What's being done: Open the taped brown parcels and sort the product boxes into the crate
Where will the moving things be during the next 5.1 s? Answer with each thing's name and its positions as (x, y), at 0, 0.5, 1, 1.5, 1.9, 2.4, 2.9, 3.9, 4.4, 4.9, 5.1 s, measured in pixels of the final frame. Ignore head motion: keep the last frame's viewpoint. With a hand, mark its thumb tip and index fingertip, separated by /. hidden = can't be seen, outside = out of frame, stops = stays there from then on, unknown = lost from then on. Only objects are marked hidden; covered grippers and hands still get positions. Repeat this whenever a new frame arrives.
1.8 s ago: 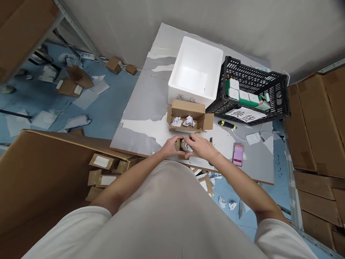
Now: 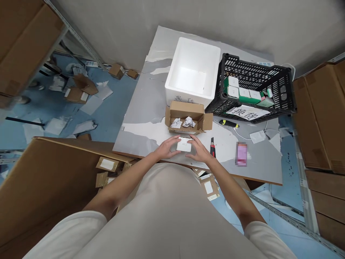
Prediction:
green and white product box: (184, 145) (187, 143) (295, 71) (253, 96) stops
open brown carton with crumpled paper: (187, 119) (187, 119) (185, 120) (185, 120) (187, 118) (185, 127) (196, 151) (249, 218) (237, 219) (237, 214) (239, 217)
left hand: (180, 152)/(182, 141) (170, 129)/(174, 130) (169, 128)/(174, 130) (167, 130)/(174, 129) (172, 130)/(172, 122) (172, 136)/(168, 126) (180, 166)/(181, 141) (228, 201)/(234, 191) (217, 206)/(227, 192) unknown
right hand: (185, 156)/(185, 141) (189, 151)/(190, 143) (310, 74)/(335, 64) (237, 84)/(239, 87) (244, 101)/(249, 94) (197, 143)/(200, 134) unknown

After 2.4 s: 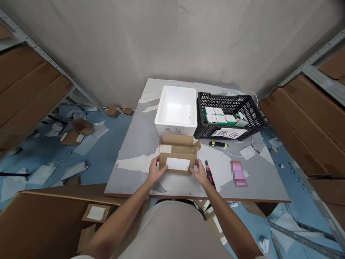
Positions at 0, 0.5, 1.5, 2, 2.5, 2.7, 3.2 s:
open brown carton with crumpled paper: (178, 155) (191, 178) (265, 255) outside (253, 252) (257, 256) hidden
left hand: (166, 166)/(161, 156) (178, 199)/(175, 169) (238, 234)/(241, 220) (228, 245)/(234, 222) unknown

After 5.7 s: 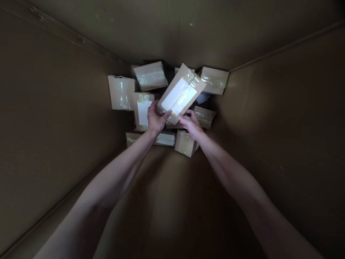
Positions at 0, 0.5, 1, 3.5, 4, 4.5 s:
taped brown parcel with white label: (181, 94) (150, 114) (148, 121) hidden hidden hidden
taped brown parcel with white label: (143, 112) (143, 112) (143, 112) (143, 112) (126, 110) (105, 139)
left hand: (173, 111)/(160, 100) (139, 123)/(127, 107) (136, 131)/(130, 126) (137, 127)/(147, 132) (129, 123)/(139, 123) (109, 136)/(118, 131)
right hand: (179, 114)/(184, 110) (152, 131)/(157, 126) (167, 126)/(174, 114) (170, 119)/(171, 110) (149, 108)/(154, 94) (155, 135)/(168, 124)

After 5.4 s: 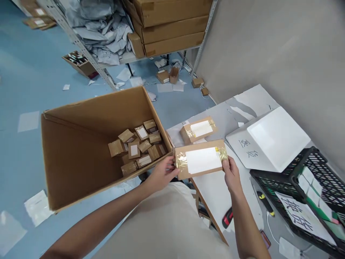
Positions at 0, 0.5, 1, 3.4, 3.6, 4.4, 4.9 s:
taped brown parcel with white label: (201, 159) (211, 146) stops
taped brown parcel with several labels: (143, 161) (143, 161) (143, 161) (143, 155) (136, 152) (188, 168) (215, 184)
left hand: (180, 170)/(178, 160) (201, 156)/(195, 149) (197, 154)/(193, 148) (128, 155)/(126, 155) (117, 152)/(115, 151) unknown

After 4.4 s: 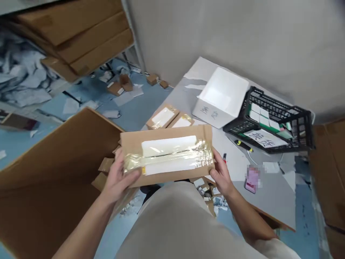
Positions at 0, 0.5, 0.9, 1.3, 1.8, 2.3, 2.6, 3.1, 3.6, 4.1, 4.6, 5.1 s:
taped brown parcel with several labels: (168, 155) (210, 154) (209, 155) (210, 155) (206, 154) (203, 153) (206, 151) (210, 153) (209, 152) (209, 152) (207, 153) (214, 148)
right hand: (211, 172)/(207, 147) (228, 169)/(229, 163) (223, 169)/(227, 164) (222, 171)/(224, 164) (223, 163)/(219, 163) (219, 171)/(220, 163) (220, 171)/(221, 162) (230, 160)/(223, 162) (221, 171)/(221, 164) (227, 160)/(221, 164) (217, 174)/(220, 165) (232, 154)/(226, 160)

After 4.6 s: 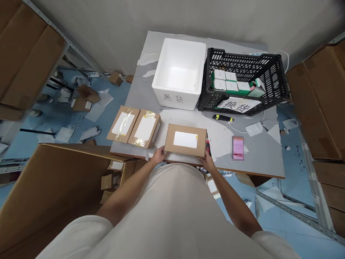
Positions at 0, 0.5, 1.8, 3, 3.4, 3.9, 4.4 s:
red and black utility knife: (208, 147) (208, 147) (179, 128) (212, 132) (229, 138) (221, 139) (221, 155)
taped brown parcel with several labels: (185, 141) (187, 136) stops
left hand: (169, 154)/(169, 147) (171, 138)/(168, 139) (178, 147)/(181, 140) (178, 146)/(180, 140) (181, 148)/(181, 138) (183, 147)/(182, 125) (183, 147)/(182, 125)
right hand: (199, 159)/(201, 147) (205, 136)/(203, 143) (197, 139)/(187, 132) (231, 138)/(212, 134) (232, 149)/(229, 140) (219, 151)/(218, 143) (220, 163)/(218, 154)

